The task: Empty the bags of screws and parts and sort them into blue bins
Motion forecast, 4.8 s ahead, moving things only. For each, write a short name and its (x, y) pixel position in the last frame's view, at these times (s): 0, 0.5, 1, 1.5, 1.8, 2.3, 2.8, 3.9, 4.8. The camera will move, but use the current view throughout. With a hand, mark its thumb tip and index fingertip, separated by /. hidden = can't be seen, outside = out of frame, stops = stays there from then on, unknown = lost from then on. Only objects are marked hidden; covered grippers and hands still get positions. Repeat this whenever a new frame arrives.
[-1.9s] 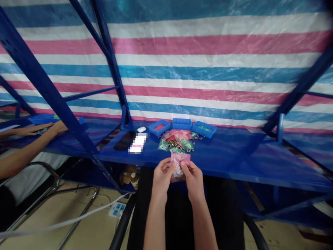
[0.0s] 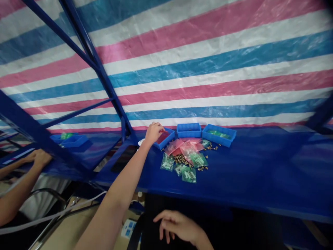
pink bag of screws: hidden hidden (174, 147) (180, 145) (177, 132) (194, 132) (192, 145) (160, 131) (163, 135)
left hand: (164, 131)/(164, 131) (159, 136)/(163, 137) unknown

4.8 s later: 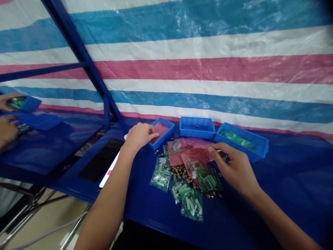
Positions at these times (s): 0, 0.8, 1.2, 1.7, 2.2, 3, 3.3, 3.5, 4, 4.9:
pink bag of screws: (197, 165) (197, 165) (197, 168) (202, 160) (204, 151) (210, 157) (202, 155) (202, 152) (204, 149) (199, 149)
left hand: (159, 135)/(153, 135) (170, 128)/(166, 130) (196, 160)/(192, 157) (197, 154)/(196, 152) (192, 144)/(189, 143) (202, 151)/(202, 154) (193, 139)/(197, 135) (192, 136)/(187, 128) (205, 154)/(200, 148) (203, 151)/(200, 141)
right hand: (210, 150)/(207, 150) (202, 156)/(207, 155) (202, 158)/(205, 162) (207, 151)/(204, 156) (216, 145)/(211, 149) (219, 142)/(213, 145) (210, 151)/(204, 152) (211, 151)/(207, 150) (209, 149)/(211, 149) (205, 154)/(202, 152)

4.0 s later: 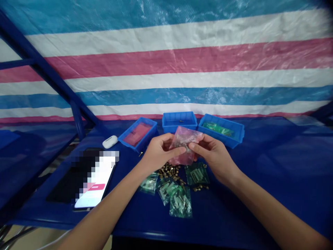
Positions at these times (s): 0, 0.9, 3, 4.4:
left hand: (186, 150)/(182, 145) (185, 147)/(182, 137) (92, 179)/(69, 168) unknown
right hand: (190, 145)/(193, 144) (186, 150)/(185, 148) (191, 148)/(197, 153) (191, 149)/(197, 153)

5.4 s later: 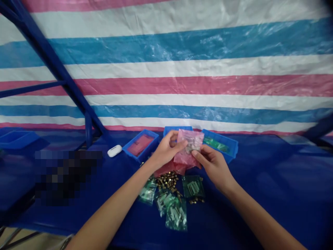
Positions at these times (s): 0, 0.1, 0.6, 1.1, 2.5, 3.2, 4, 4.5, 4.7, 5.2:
pink bag of screws: (188, 147) (186, 151) (179, 158) (182, 162) (173, 153) (168, 150) (143, 141) (145, 141) (145, 141) (150, 140)
left hand: (189, 142)/(184, 138) (189, 150)/(187, 149) (181, 160)/(178, 161) (182, 161)/(181, 159) (171, 151)/(171, 142) (166, 141)/(165, 144) (136, 143)/(142, 142) (135, 145)/(142, 145) (135, 146)/(144, 146) (149, 138)/(147, 139)
right hand: (194, 152)/(192, 154) (191, 154)/(189, 156) (187, 158)/(190, 165) (188, 159)/(191, 167) (189, 156)/(187, 153) (190, 155)/(186, 151) (194, 154)/(192, 162) (192, 154)/(192, 164) (192, 154)/(191, 164) (192, 188)/(191, 177)

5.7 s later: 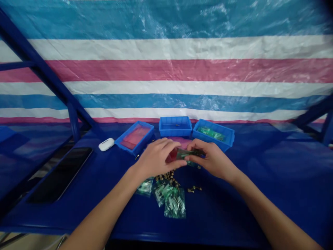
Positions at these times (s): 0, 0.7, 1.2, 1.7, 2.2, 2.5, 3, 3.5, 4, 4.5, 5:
green bag of parts: (187, 154) (207, 129) (218, 131) stops
small brass part: hidden hidden hidden hidden hidden hidden hidden (201, 151) (183, 152) (184, 154) (183, 151)
left hand: (183, 160)/(178, 148) (172, 143)/(172, 134) (168, 141)/(171, 134) (165, 139)/(168, 134) (167, 140)/(170, 135) (166, 140)/(168, 136) (164, 140)/(166, 138) (166, 143)/(168, 140) (181, 155)/(182, 154) (183, 155)/(183, 154) (181, 154)/(182, 149)
right hand: (187, 158)/(188, 155) (213, 130)/(210, 127) (230, 129)/(228, 127) (222, 131)/(220, 131) (206, 153)/(207, 154) (194, 146)/(192, 145) (197, 134)/(197, 135) (202, 152)/(202, 153) (186, 154)/(183, 146) (186, 155)/(185, 158) (186, 153)/(185, 153)

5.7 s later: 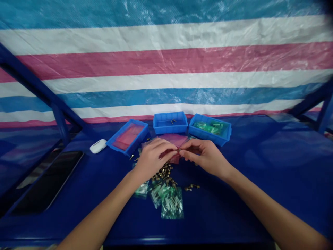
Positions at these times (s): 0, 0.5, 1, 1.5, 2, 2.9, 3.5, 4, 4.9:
small brass part: (178, 149) (172, 141) hidden hidden hidden hidden hidden hidden hidden
small brass part: hidden hidden hidden (187, 151) (180, 154) (174, 117) hidden hidden hidden
small brass part: (196, 164) (196, 164) (196, 164) (196, 164) (196, 164) (196, 164) (197, 164) (179, 154) (171, 139)
left hand: (176, 152)/(177, 150) (169, 141)/(170, 141) (162, 122)/(164, 118) (162, 143)/(166, 137) (178, 157)/(178, 153) (155, 137)/(149, 121) (153, 136)/(150, 125) (175, 157)/(174, 153) (165, 145)/(166, 139)
right hand: (181, 153)/(180, 153) (184, 148)/(181, 150) (197, 143)/(197, 146) (190, 152)/(187, 152) (184, 158)/(181, 149) (177, 120)/(179, 123) (196, 166)/(202, 164) (182, 155)/(181, 157) (173, 140)/(171, 140)

